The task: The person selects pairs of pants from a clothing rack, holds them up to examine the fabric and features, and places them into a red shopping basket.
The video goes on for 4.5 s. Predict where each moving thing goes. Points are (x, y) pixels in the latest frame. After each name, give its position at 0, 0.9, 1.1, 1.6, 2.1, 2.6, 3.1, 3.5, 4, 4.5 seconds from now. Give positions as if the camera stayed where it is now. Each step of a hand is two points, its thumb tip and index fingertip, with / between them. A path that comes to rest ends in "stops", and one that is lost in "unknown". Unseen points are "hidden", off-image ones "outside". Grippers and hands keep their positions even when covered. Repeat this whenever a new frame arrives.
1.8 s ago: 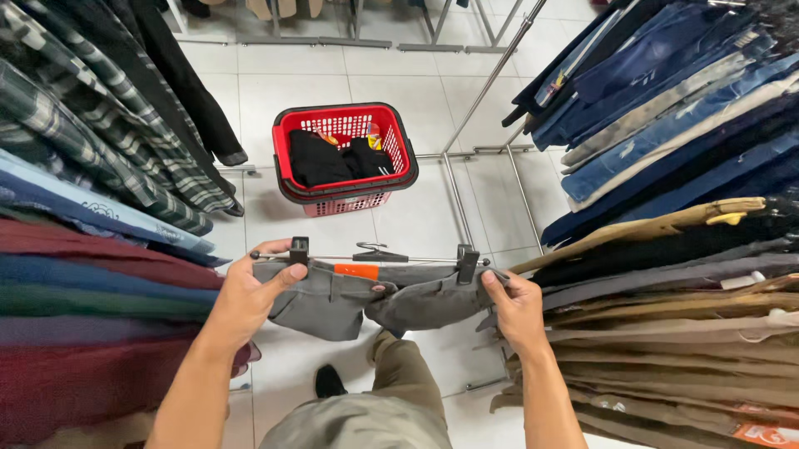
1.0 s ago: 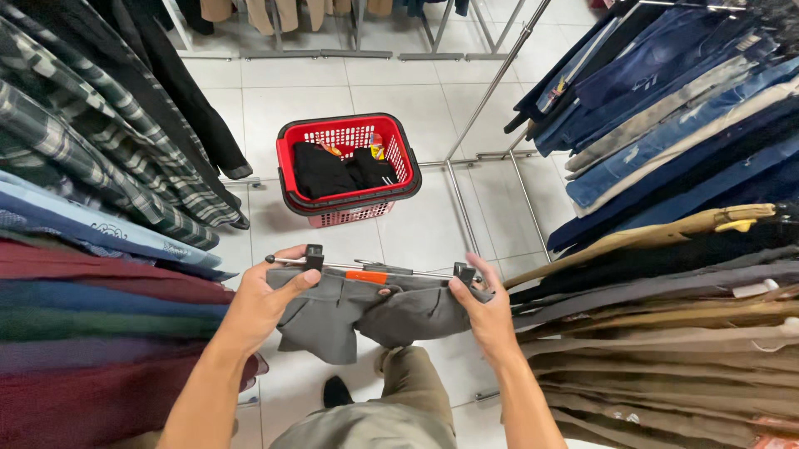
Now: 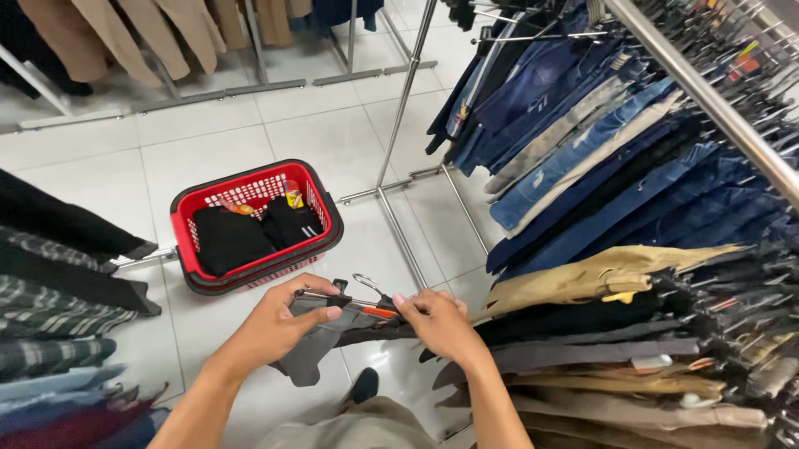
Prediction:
gray pants on clip hanger: (343, 328) (441, 221) (474, 179) (500, 110) (485, 91) (475, 71) (473, 74) (472, 86) (470, 91) (465, 105)
left hand: (339, 323)/(336, 301) (444, 178)/(435, 163) (477, 117)/(469, 108) (508, 41)/(502, 38) (489, 24)/(479, 22) (480, 1)/outside (481, 1)/outside (473, 28)/outside (408, 154)/(391, 145) (401, 178)/(402, 174)
right hand: (391, 302)/(406, 338) (505, 173)/(515, 164) (589, 133)/(609, 118) (673, 131)/(731, 118) (677, 138)/(727, 134) (677, 152)/(735, 142) (676, 138)/(735, 128) (668, 146)/(717, 131) (467, 271)/(467, 272) (427, 250)/(427, 249)

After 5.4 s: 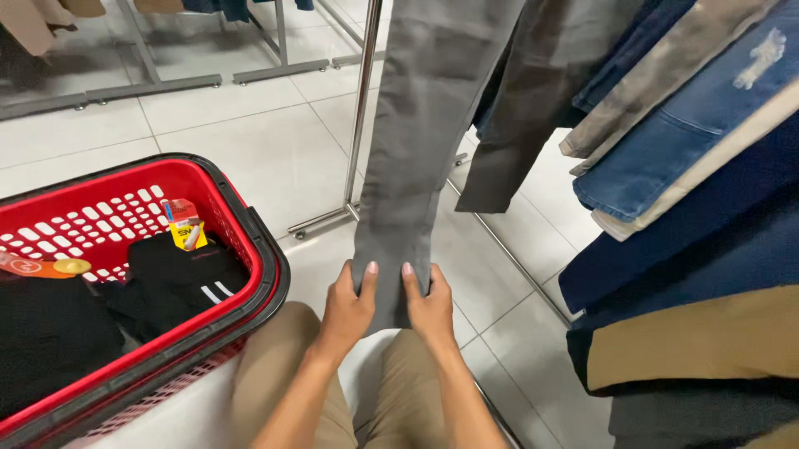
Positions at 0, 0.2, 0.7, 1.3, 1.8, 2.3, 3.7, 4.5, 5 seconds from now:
gray pants on clip hanger: (449, 106) (440, 110) (436, 110) (462, 111) (486, 74) (498, 15) outside outside outside
left hand: (372, 272)/(366, 291) (379, 261)/(372, 284) (355, 271)/(355, 294) (405, 230)/(379, 232) (380, 206)/(378, 227) (413, 120)/(395, 144) outside outside outside
right hand: (403, 271)/(407, 282) (415, 283)/(411, 284) (417, 271)/(418, 297) (459, 218)/(453, 218) (463, 215)/(462, 241) (503, 143)/(494, 145) (602, 15)/(574, 44) outside outside/(605, 6)

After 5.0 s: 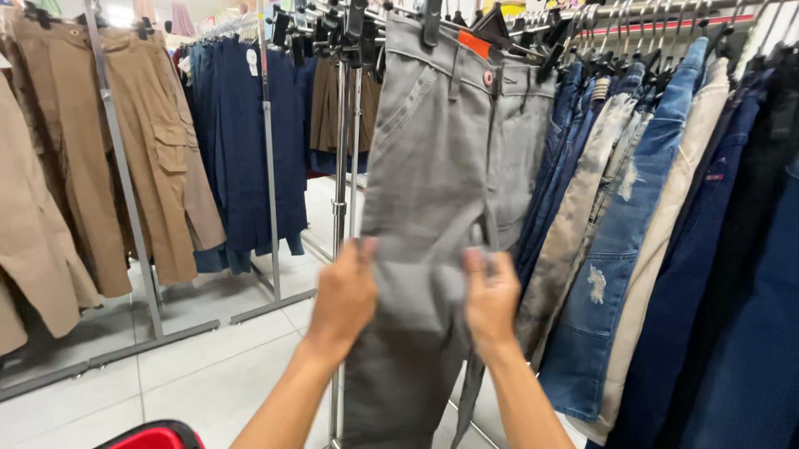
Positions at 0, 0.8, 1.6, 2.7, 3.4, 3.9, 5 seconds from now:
gray pants on clip hanger: (431, 237) (431, 239) (426, 327) (370, 338) (479, 346) (473, 363) (483, 318)
left hand: (371, 257)/(369, 269) (353, 411)/(358, 418) outside (458, 406)/(446, 419) outside outside (461, 428)/(460, 447)
right hand: (471, 259)/(472, 272) (400, 406)/(395, 406) outside outside outside outside outside

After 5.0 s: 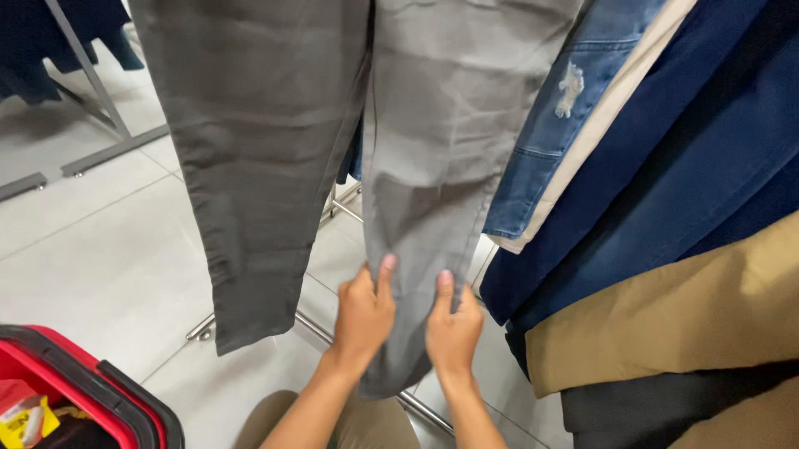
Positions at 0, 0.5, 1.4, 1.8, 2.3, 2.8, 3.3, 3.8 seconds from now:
gray pants on clip hanger: (412, 137) (404, 111) (395, 102) (403, 34) (401, 1) (396, 10) (387, 8) (358, 110)
left hand: (391, 271)/(389, 285) (375, 206)/(373, 202) (358, 170)/(350, 191) (346, 57)/(343, 59) (404, 60)/(384, 55) (405, 14)/(413, 29) (400, 97)/(381, 92) (348, 287)/(342, 286)
right hand: (447, 283)/(438, 290) (459, 238)/(465, 225) (495, 197)/(480, 230) (530, 129)/(528, 131) (538, 87)/(521, 138) (558, 8)/(546, 9) (454, 113)/(459, 122) (384, 275)/(382, 271)

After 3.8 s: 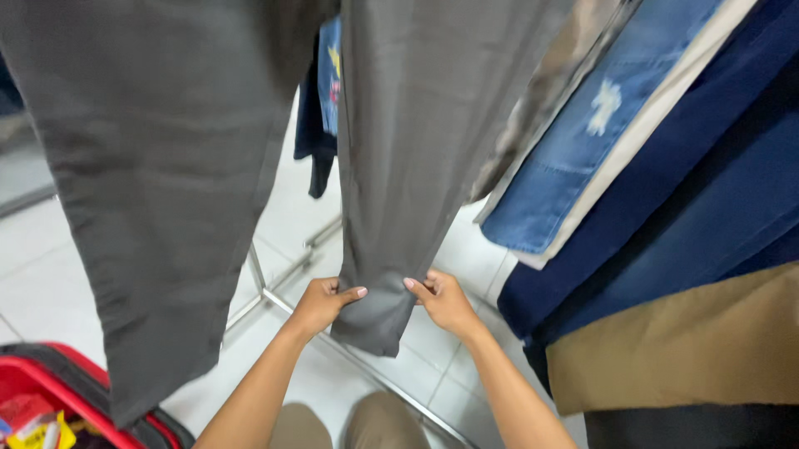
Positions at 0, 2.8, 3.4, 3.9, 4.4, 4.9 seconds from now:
gray pants on clip hanger: (387, 125) outside outside outside outside outside
left hand: (366, 301)/(360, 299) outside (193, 400)/(190, 334) unknown

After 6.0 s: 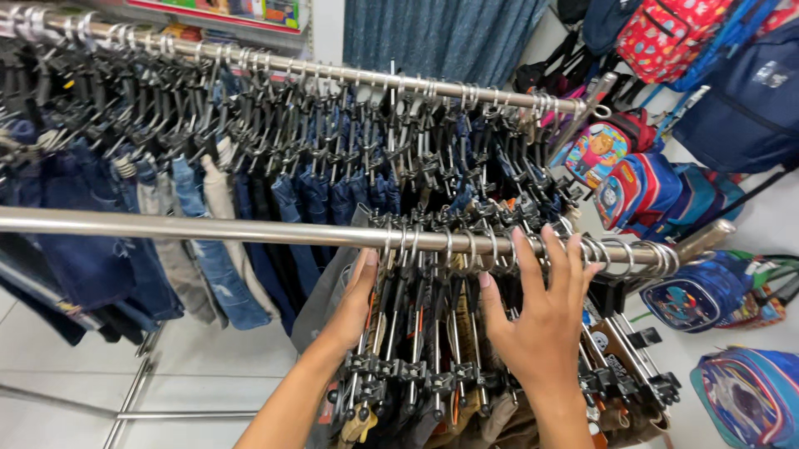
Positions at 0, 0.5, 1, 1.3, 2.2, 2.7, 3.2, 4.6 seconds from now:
left hand: (372, 264)/(371, 245) (387, 261)/(384, 244) (300, 327)/(316, 310) outside outside outside outside outside
right hand: (488, 287)/(517, 240) (488, 293)/(515, 237) (448, 357)/(457, 311) outside outside outside outside outside

